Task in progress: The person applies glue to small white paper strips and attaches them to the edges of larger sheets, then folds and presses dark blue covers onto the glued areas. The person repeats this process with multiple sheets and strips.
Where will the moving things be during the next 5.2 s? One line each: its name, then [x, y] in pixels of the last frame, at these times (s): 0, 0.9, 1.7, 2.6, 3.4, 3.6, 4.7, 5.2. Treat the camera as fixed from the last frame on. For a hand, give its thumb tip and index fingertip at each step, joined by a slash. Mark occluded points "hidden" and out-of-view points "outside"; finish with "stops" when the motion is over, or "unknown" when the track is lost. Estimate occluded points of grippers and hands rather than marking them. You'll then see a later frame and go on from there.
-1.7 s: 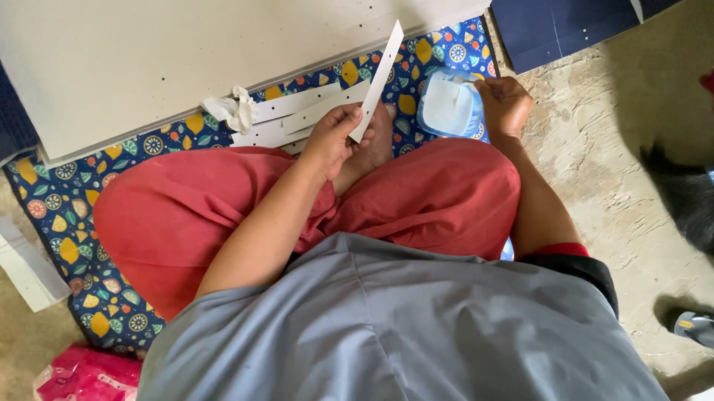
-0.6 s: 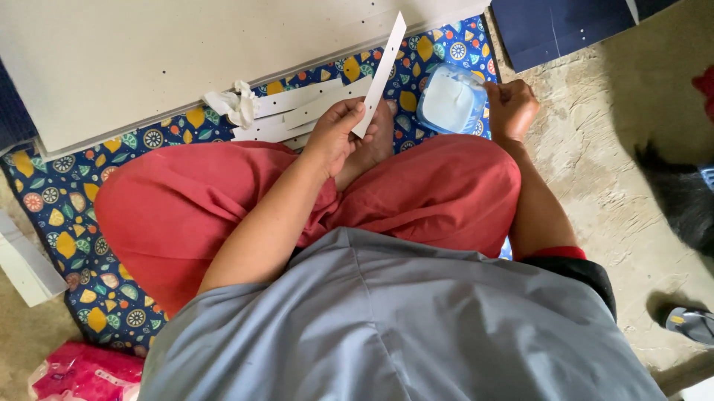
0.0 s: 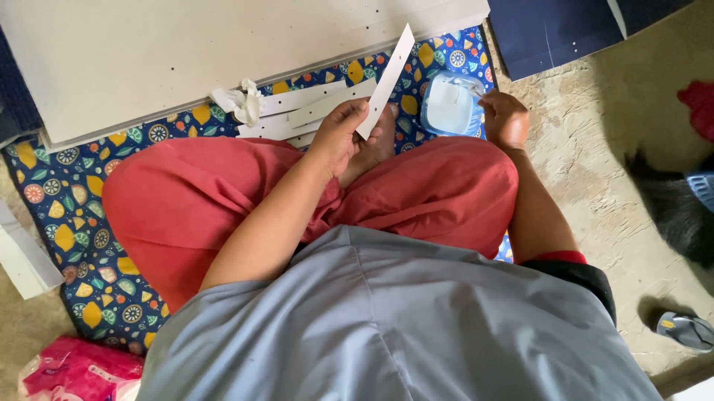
white paper strip with holes: [386, 82] [431, 85] [444, 90] [448, 72] [448, 75] [448, 77] [440, 95] [432, 94]
thin glue brush: [473, 92] [468, 92] [505, 83] [458, 141] [459, 129] [447, 142] [469, 122] [490, 99]
left hand: [367, 104]/[371, 103] [374, 114]/[398, 94] [373, 124]/[401, 101] [368, 118]/[397, 94] [377, 127]/[401, 104] [377, 125]/[401, 102] [381, 130]/[408, 111] [370, 127]/[396, 105]
right hand: [479, 98]/[482, 102] [490, 94]/[506, 90] [529, 93]/[547, 96] [481, 161]/[490, 163] [479, 149]/[489, 148] [469, 156]/[472, 158] [491, 139]/[494, 142] [514, 110]/[520, 118]

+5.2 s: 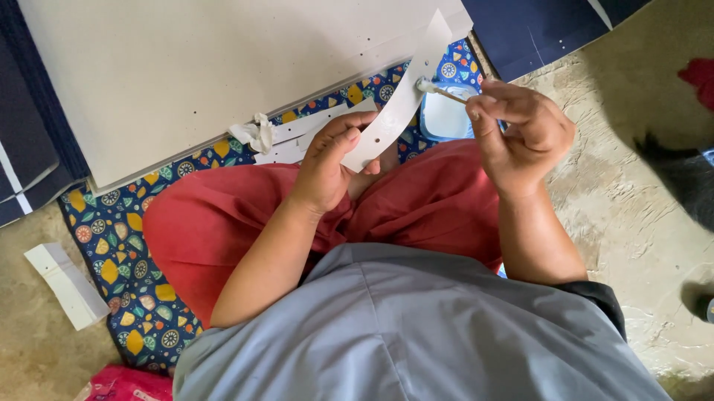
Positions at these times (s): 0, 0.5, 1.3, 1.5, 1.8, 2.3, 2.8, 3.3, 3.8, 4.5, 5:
white paper strip with holes: [405, 99] [411, 89] [410, 106] [410, 106] [413, 107] [416, 92] [410, 86] [392, 89] [378, 77] [366, 100] [362, 97]
thin glue brush: [455, 98] [411, 146] [459, 91] [460, 95] [455, 94] [423, 145] [445, 135] [476, 117] [482, 123] stops
left hand: [353, 133]/[376, 113] [353, 131]/[375, 110] [356, 142]/[376, 123] [357, 141]/[377, 122] [361, 140]/[380, 125] [357, 131]/[380, 115] [353, 127]/[374, 107] [347, 129]/[366, 110] [339, 122]/[328, 95] [329, 127]/[315, 107] [329, 124]/[295, 93]
right hand: [473, 104]/[482, 111] [429, 153]/[432, 157] [477, 94]/[499, 108] [477, 98]/[498, 108] [470, 98]/[492, 113] [436, 151]/[442, 154] [465, 135]/[465, 142] [489, 118]/[492, 110] [503, 52]/[506, 43] [399, 106]/[398, 61] [404, 93]/[408, 57]

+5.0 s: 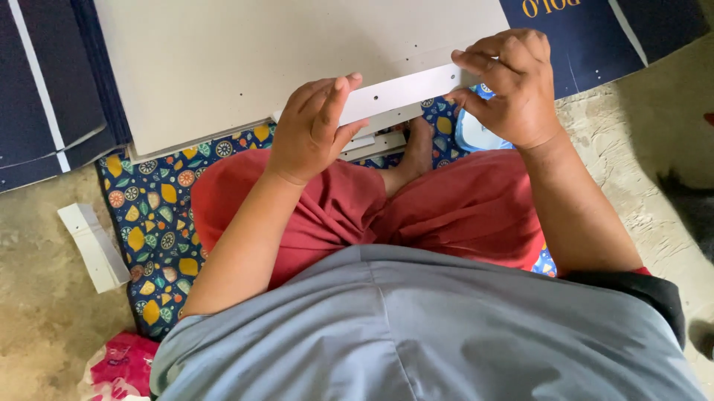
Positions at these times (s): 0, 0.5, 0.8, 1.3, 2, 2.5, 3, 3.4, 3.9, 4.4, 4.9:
white paper strip with holes: [404, 91] [419, 58] [425, 43] [439, 47] [503, 31] [490, 40] [444, 54] [419, 68] [393, 61] [382, 67] [400, 63]
large white sheet: [284, 53] [284, 53] [284, 53] [284, 53] [284, 53] outside outside outside outside outside outside
left hand: [366, 116]/[346, 81] [371, 88]/[341, 39] [387, 76]/[383, 51] [410, 86]/[430, 84] [371, 109]/[377, 80] [374, 107]/[379, 91] [370, 107]/[373, 97] [366, 113]/[371, 108] [371, 116]/[372, 113] [373, 118]/[374, 116] [372, 114]/[375, 109]
right hand: [443, 91]/[454, 56] [483, 62]/[511, 29] [442, 77]/[433, 78] [419, 64]/[414, 78] [501, 29]/[513, 21] [483, 47]/[493, 31] [437, 69]/[438, 67] [419, 81]/[420, 78] [393, 63]/[392, 65] [383, 67]/[380, 70] [402, 64]/[395, 72]

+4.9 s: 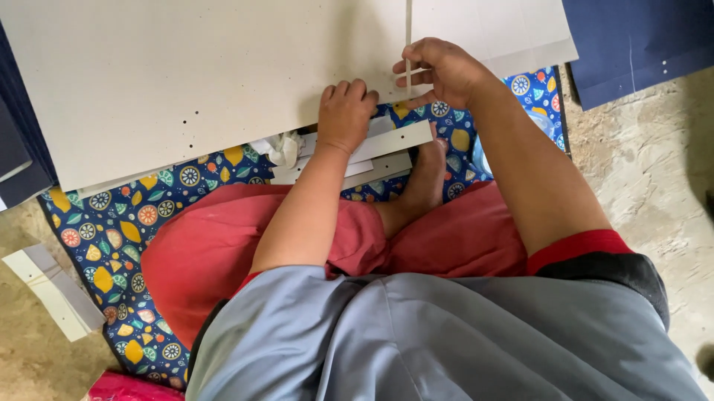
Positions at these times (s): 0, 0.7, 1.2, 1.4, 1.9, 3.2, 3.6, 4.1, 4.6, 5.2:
white paper strip with holes: [408, 47] [423, 43] [418, 51] [449, 21] [412, 87] [415, 98] stops
left hand: [367, 105]/[370, 98] [394, 101]/[397, 99] [390, 105]/[399, 111] [388, 115]/[398, 119] [373, 115]/[381, 113] [376, 113]/[387, 116] stops
right hand: [411, 51]/[401, 56] [427, 56]/[418, 58] [418, 66]/[414, 68] [453, 57]/[465, 21] [449, 102]/[438, 71] [453, 105]/[443, 74] [463, 104]/[457, 80] stops

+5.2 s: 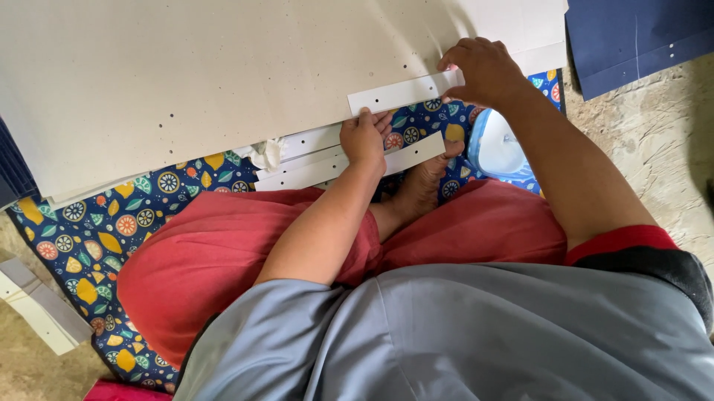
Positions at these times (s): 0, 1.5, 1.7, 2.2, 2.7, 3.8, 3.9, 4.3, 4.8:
white paper strip with holes: [404, 92] [403, 71] [402, 70] [400, 61] [406, 61] [399, 83] [398, 85] stops
left hand: [363, 110]/[374, 112] [359, 100]/[372, 100] [360, 101]/[372, 100] [358, 95]/[370, 90] [361, 93]/[373, 91] [359, 106]/[364, 102] stops
right hand: [451, 100]/[446, 71] [437, 103]/[439, 75] [443, 92]/[435, 76] [456, 88]/[459, 76] [436, 81]/[434, 71] [439, 101]/[436, 55] [437, 95]/[438, 61] stops

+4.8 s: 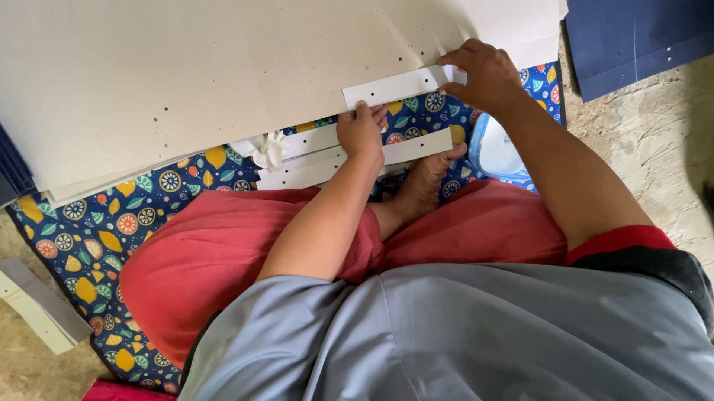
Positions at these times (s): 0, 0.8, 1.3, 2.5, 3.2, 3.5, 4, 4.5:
white paper strip with holes: [399, 87] [406, 81] [404, 81] [406, 76] [401, 76] [399, 75] [414, 81] [400, 81]
crumpled white tissue: [261, 148] [261, 148] [261, 148] [261, 148] [261, 148] [261, 148] [264, 147] [417, 48]
left hand: [360, 103]/[368, 105] [375, 104]/[370, 78] [374, 100]/[370, 87] [377, 97]/[373, 78] [377, 95]/[376, 73] [378, 92]/[378, 72] [390, 98]/[388, 78] [375, 95]/[376, 77]
right hand: [446, 91]/[442, 63] [446, 89]/[443, 58] [443, 86]/[441, 60] [446, 82]/[443, 61] [423, 90]/[421, 63] [413, 89]/[407, 68] [297, 147]/[281, 151] [420, 71]/[424, 61]

